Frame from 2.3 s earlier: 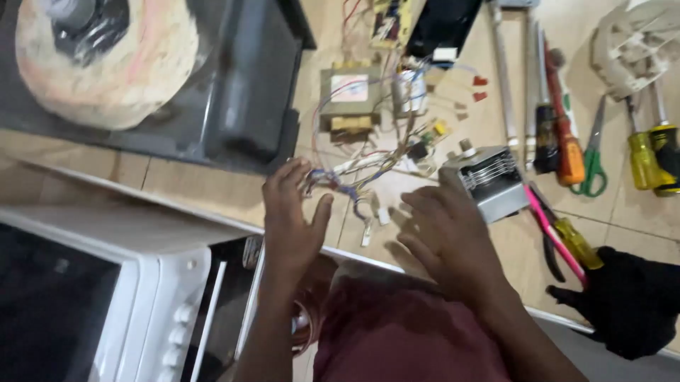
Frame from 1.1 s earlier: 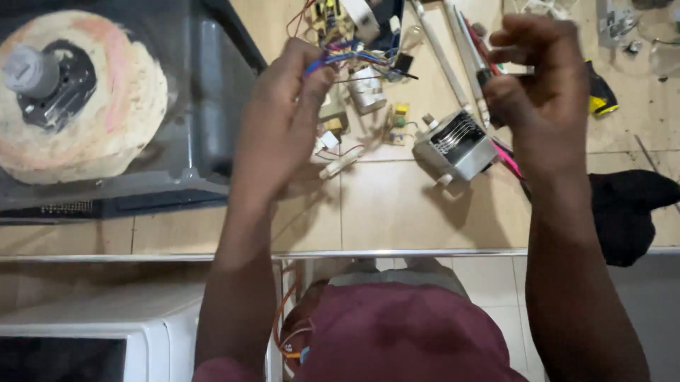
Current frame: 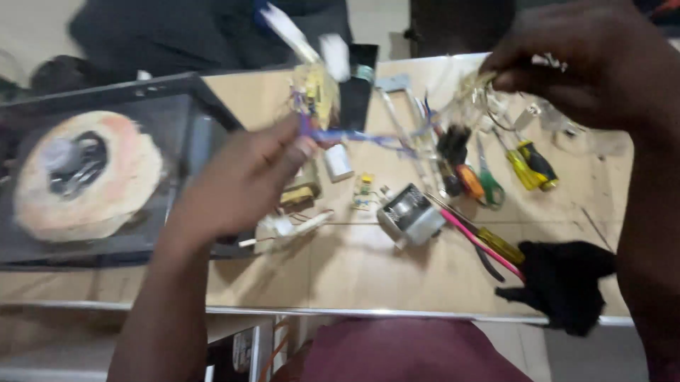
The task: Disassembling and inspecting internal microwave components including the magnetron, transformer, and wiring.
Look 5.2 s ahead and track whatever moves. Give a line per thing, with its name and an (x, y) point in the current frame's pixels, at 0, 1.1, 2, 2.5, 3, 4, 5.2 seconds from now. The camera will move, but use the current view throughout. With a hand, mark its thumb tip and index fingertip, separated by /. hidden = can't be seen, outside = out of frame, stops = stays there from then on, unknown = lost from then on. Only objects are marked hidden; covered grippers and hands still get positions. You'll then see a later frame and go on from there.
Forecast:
multicolored wiring harness with connectors and lamp socket: (388, 138) (421, 237) (453, 273) (442, 266) (429, 271) (427, 258) (459, 224)
black cloth: (563, 281) (563, 281) (563, 281) (563, 281) (563, 281) (563, 281) (376, 197)
left hand: (310, 141)/(324, 152) (359, 241)/(357, 226) (327, 232)/(332, 222) (311, 248)/(322, 235) (321, 217)/(322, 192) (357, 190)/(359, 170) (353, 181)/(378, 139)
right hand: (493, 85)/(489, 77) (489, 239)/(482, 242) unknown

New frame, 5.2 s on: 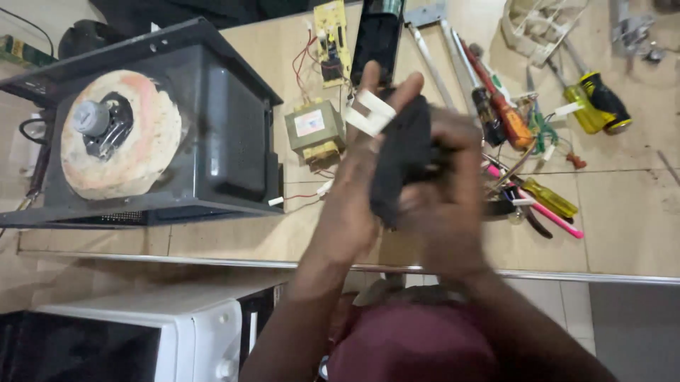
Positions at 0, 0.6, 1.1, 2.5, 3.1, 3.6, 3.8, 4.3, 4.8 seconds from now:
multicolored wiring harness with connectors and lamp socket: (505, 180) (500, 176) (496, 193) (440, 199) (436, 196) (495, 167) (492, 162) (458, 154) (436, 155)
black cloth: (404, 154) (371, 207) (393, 211) (461, 169) (579, 145) (455, 218) (444, 211) (460, 204) (456, 204)
left hand: (374, 134)/(404, 83) (288, 134)/(295, 141) (275, 194)/(270, 152) (432, 203)/(427, 153) (408, 144)/(419, 138) (441, 113)/(435, 124) (445, 136)/(434, 128) (432, 201)/(426, 149) (407, 140)/(411, 149)
right hand: (424, 182)/(433, 134) (351, 192)/(360, 210) (388, 200)/(388, 206) (471, 151)/(468, 137) (580, 133)/(558, 119) (437, 186)/(447, 191) (439, 177)/(446, 187) (469, 157)/(466, 173) (489, 158)/(484, 178)

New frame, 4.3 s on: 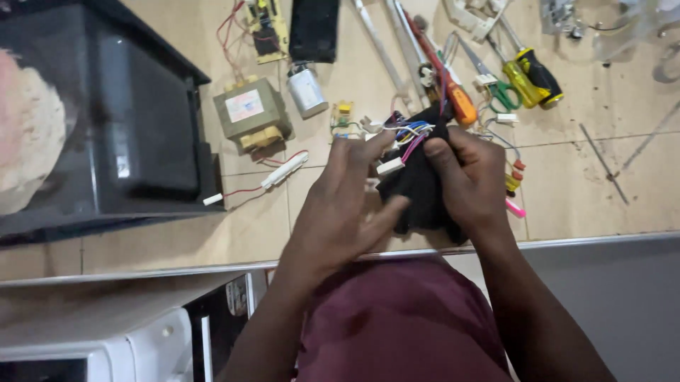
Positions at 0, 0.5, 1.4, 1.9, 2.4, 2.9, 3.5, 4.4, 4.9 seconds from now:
multicolored wiring harness with connectors and lamp socket: (416, 136) (394, 137) (374, 158) (384, 153) (400, 150) (476, 90) (371, 124) (421, 98) (428, 139)
black cloth: (423, 191) (418, 190) (414, 202) (476, 141) (572, 183) (605, 163) stops
left hand: (394, 190)/(385, 133) (364, 124)/(368, 133) (380, 99)/(371, 126) (330, 74)/(340, 101) (334, 53)/(342, 75) outside (365, 25)/(372, 22) outside (421, 85)/(418, 67)
right hand: (430, 139)/(425, 156) (447, 139)/(441, 160) (386, 166)/(376, 160) (515, 141)/(520, 114) (628, 117)/(643, 107) (427, 153)/(448, 78) (362, 154)/(371, 160) (502, 161)/(431, 108) (481, 96)/(480, 21)

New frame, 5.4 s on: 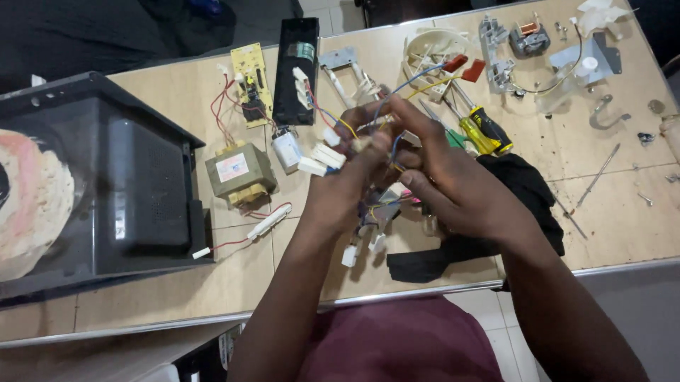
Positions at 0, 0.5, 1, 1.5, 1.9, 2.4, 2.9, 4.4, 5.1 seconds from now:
multicolored wiring harness with connectors and lamp socket: (377, 159) (327, 179) (324, 191) (349, 181) (346, 191) (332, 193) (331, 189) (310, 173) (303, 176)
left hand: (383, 137)/(383, 106) (269, 117)/(269, 95) (293, 154)/(293, 145) (337, 162)/(328, 136) (329, 152)/(324, 140) (298, 150)/(299, 141) (294, 150)/(293, 139) (261, 180)/(267, 168) (239, 196)/(247, 183)
right hand: (401, 173)/(398, 98) (458, 203)/(412, 167) (403, 107)/(382, 100) (364, 153)/(379, 162) (441, 153)/(446, 140) (471, 165)/(473, 158) (425, 198)/(419, 168) (413, 200)/(412, 180) (662, 196)/(663, 193)

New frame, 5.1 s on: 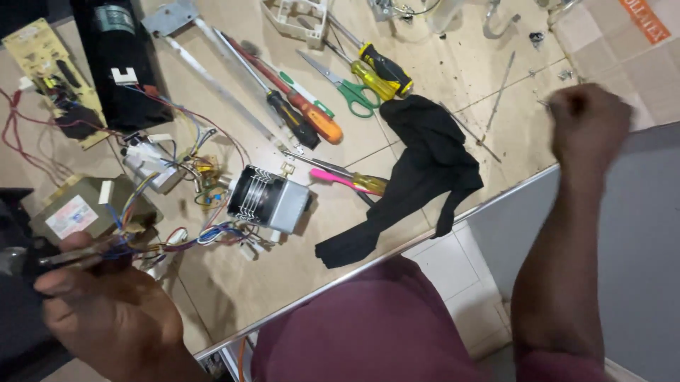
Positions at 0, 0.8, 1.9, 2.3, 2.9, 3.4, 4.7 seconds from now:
multicolored wiring harness with connectors and lamp socket: (159, 207) (163, 213) (215, 190) (167, 233) (131, 231) (111, 236) (105, 274)
thin metal rod: (499, 95) (503, 98) (517, 159) (267, 198) (103, 292) (129, 281) (131, 314)
left hand: (50, 285)/(78, 244) (65, 271)/(90, 232) (154, 202)/(170, 176) (85, 257)/(94, 225) (49, 260)/(83, 219) (28, 251)/(53, 204) outside/(10, 250)
right hand: (555, 98)/(555, 95) (516, 53)/(516, 62) (499, 97)/(529, 73) (290, 175)/(272, 115) (153, 241)/(170, 221) (152, 257)/(144, 237) (85, 317)/(102, 295)

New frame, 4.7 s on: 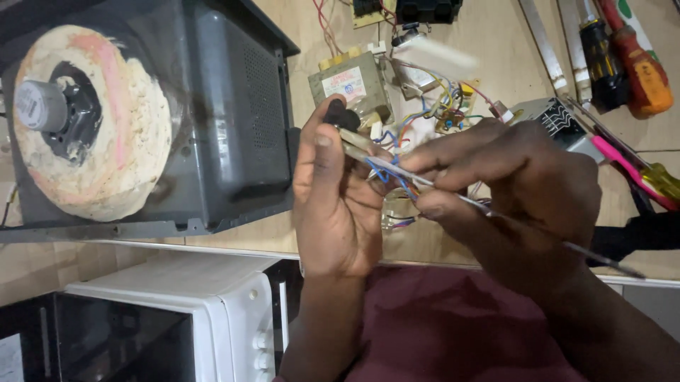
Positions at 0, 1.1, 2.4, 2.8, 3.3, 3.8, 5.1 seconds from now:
multicolored wiring harness with connectors and lamp socket: (398, 159) (416, 143) (428, 137) (428, 141) (436, 134) (422, 134) (430, 156)
thin metal rod: (499, 218) (500, 154) (530, 155) (569, 163) (545, 175) (551, 201) (558, 135)
left hand: (323, 136)/(329, 100) (347, 156)/(327, 118) (382, 134)/(370, 105) (359, 127)/(365, 93) (380, 130)/(376, 80) (386, 124)/(357, 84) (396, 85)/(413, 53)
right hand: (419, 195)/(446, 181) (475, 151)/(483, 161) (493, 147)/(497, 156) (539, 155)/(551, 165) (488, 163)/(510, 153) (498, 172)/(480, 157) (440, 151)/(426, 145)

